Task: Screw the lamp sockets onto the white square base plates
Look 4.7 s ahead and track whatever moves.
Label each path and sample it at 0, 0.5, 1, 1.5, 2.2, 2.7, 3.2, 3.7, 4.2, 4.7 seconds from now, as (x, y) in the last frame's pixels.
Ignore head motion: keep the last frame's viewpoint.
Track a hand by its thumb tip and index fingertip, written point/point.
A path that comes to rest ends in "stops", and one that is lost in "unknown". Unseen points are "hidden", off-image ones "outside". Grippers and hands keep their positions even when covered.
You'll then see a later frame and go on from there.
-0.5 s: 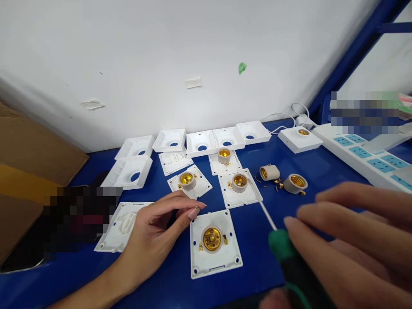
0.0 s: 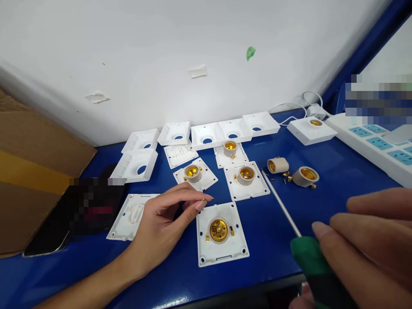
green and black screwdriver: hidden hidden (277, 176) (272, 186) (276, 182) (305, 183) (274, 217) (283, 213) (283, 228) (279, 247)
white square base plate: (221, 234) (221, 234) (221, 234) (221, 234) (221, 234) (221, 236) (223, 235) (219, 248) stops
ceramic and brass lamp socket: (219, 230) (219, 230) (219, 230) (219, 230) (219, 230) (218, 231) (220, 230) (217, 239) stops
small metal screw: (204, 200) (205, 202) (203, 205) (204, 207) (205, 209) (208, 230) (202, 243) hidden hidden hidden
left hand: (202, 200)/(212, 200) (203, 204)/(210, 206) (202, 207)/(203, 210) (201, 209)/(204, 214) (203, 210)/(204, 212) (220, 263)/(220, 209) (216, 251)/(231, 225) (228, 272)/(227, 233) (224, 272)/(226, 235) (230, 267)/(215, 241)

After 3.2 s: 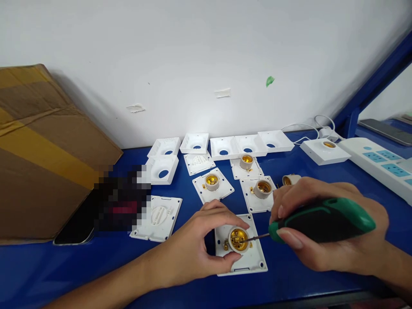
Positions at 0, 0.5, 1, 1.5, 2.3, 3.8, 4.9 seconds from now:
green and black screwdriver: (309, 223) (317, 220) (319, 232) (315, 249) (290, 238) (258, 232) (261, 236)
white square base plate: (240, 245) (237, 259) (241, 258) (240, 260) (241, 263) (240, 258) (240, 257)
ceramic and brass lamp socket: (238, 239) (236, 249) (239, 252) (238, 250) (239, 252) (239, 248) (239, 247)
left hand: (237, 259)/(254, 234) (250, 282)/(250, 242) (247, 281)/(249, 243) (252, 278)/(238, 248) (245, 278)/(249, 249) (257, 241)/(256, 245) (253, 240)/(256, 249)
right hand: (265, 230)/(283, 224) (278, 216)/(292, 218) (276, 236)/(295, 229) (262, 241)/(287, 246) (249, 236)/(271, 237) (271, 233)/(235, 212) (267, 257)/(219, 205)

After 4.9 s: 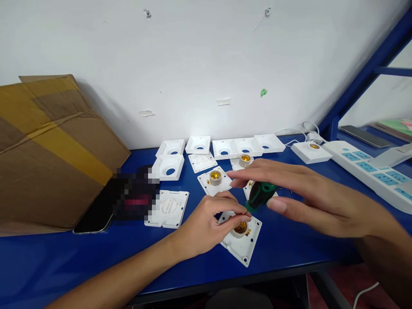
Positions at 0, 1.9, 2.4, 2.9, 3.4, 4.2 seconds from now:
green and black screwdriver: (257, 197) (252, 196) (253, 204) (254, 211) (252, 212) (250, 214)
left hand: (252, 217)/(254, 224) (247, 214)/(257, 225) (246, 216)/(258, 229) (250, 219)/(258, 235) (248, 238)/(252, 223) (242, 247)/(241, 223)
right hand: (262, 211)/(230, 179) (254, 215)/(224, 181) unknown

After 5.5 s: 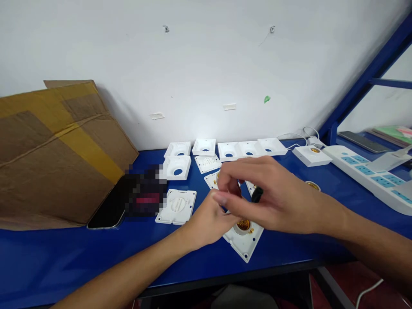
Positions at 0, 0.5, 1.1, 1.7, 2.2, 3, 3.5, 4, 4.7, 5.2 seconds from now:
green and black screwdriver: (256, 197) (263, 193) (280, 200) (261, 188) (251, 183) (251, 198) (257, 205) (256, 194) (263, 180) (234, 174)
white square base plate: (243, 234) (243, 231) (242, 233) (245, 225) stops
ceramic and brass lamp socket: (243, 226) (242, 222) (241, 223) (245, 216) (245, 215) (244, 216) (245, 216) (244, 215) (244, 214) (242, 218)
left hand: (251, 208)/(246, 213) (254, 226)/(260, 215) (246, 242)/(254, 223) (254, 232)/(253, 208) (254, 233)/(250, 213) (253, 234)/(243, 219) (254, 233)/(248, 214) (255, 234)/(248, 215) (258, 220)/(253, 207) (241, 188)/(240, 199)
right hand: (214, 203)/(228, 206) (249, 154)/(257, 216) (287, 162)/(272, 197) (266, 203)/(237, 179) (249, 199)/(228, 168) (262, 205)/(238, 192) (275, 201)/(266, 222) (253, 201)/(265, 201) (239, 170)/(245, 173) (299, 120)/(256, 120)

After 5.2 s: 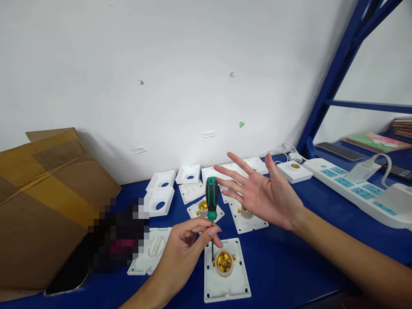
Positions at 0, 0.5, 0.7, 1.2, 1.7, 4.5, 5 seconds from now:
green and black screwdriver: (212, 209) (207, 208) (208, 208) (207, 209) (207, 209) (248, 179) (249, 177)
right hand: (263, 150)/(225, 152) (237, 172)/(223, 175) (235, 174)/(223, 181) (235, 177)/(223, 166) (227, 187)/(220, 176) (238, 178)/(239, 163) (237, 178)/(238, 162)

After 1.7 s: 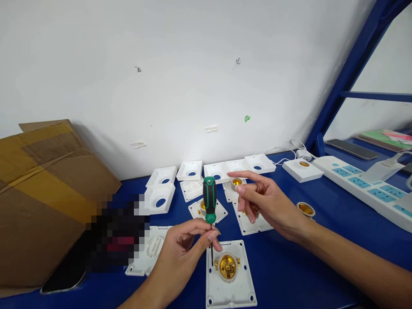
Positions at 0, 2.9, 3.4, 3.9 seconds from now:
green and black screwdriver: (210, 209) (256, 178) (257, 176) (260, 174)
right hand: (232, 187)/(224, 175) (245, 178)/(245, 160) stops

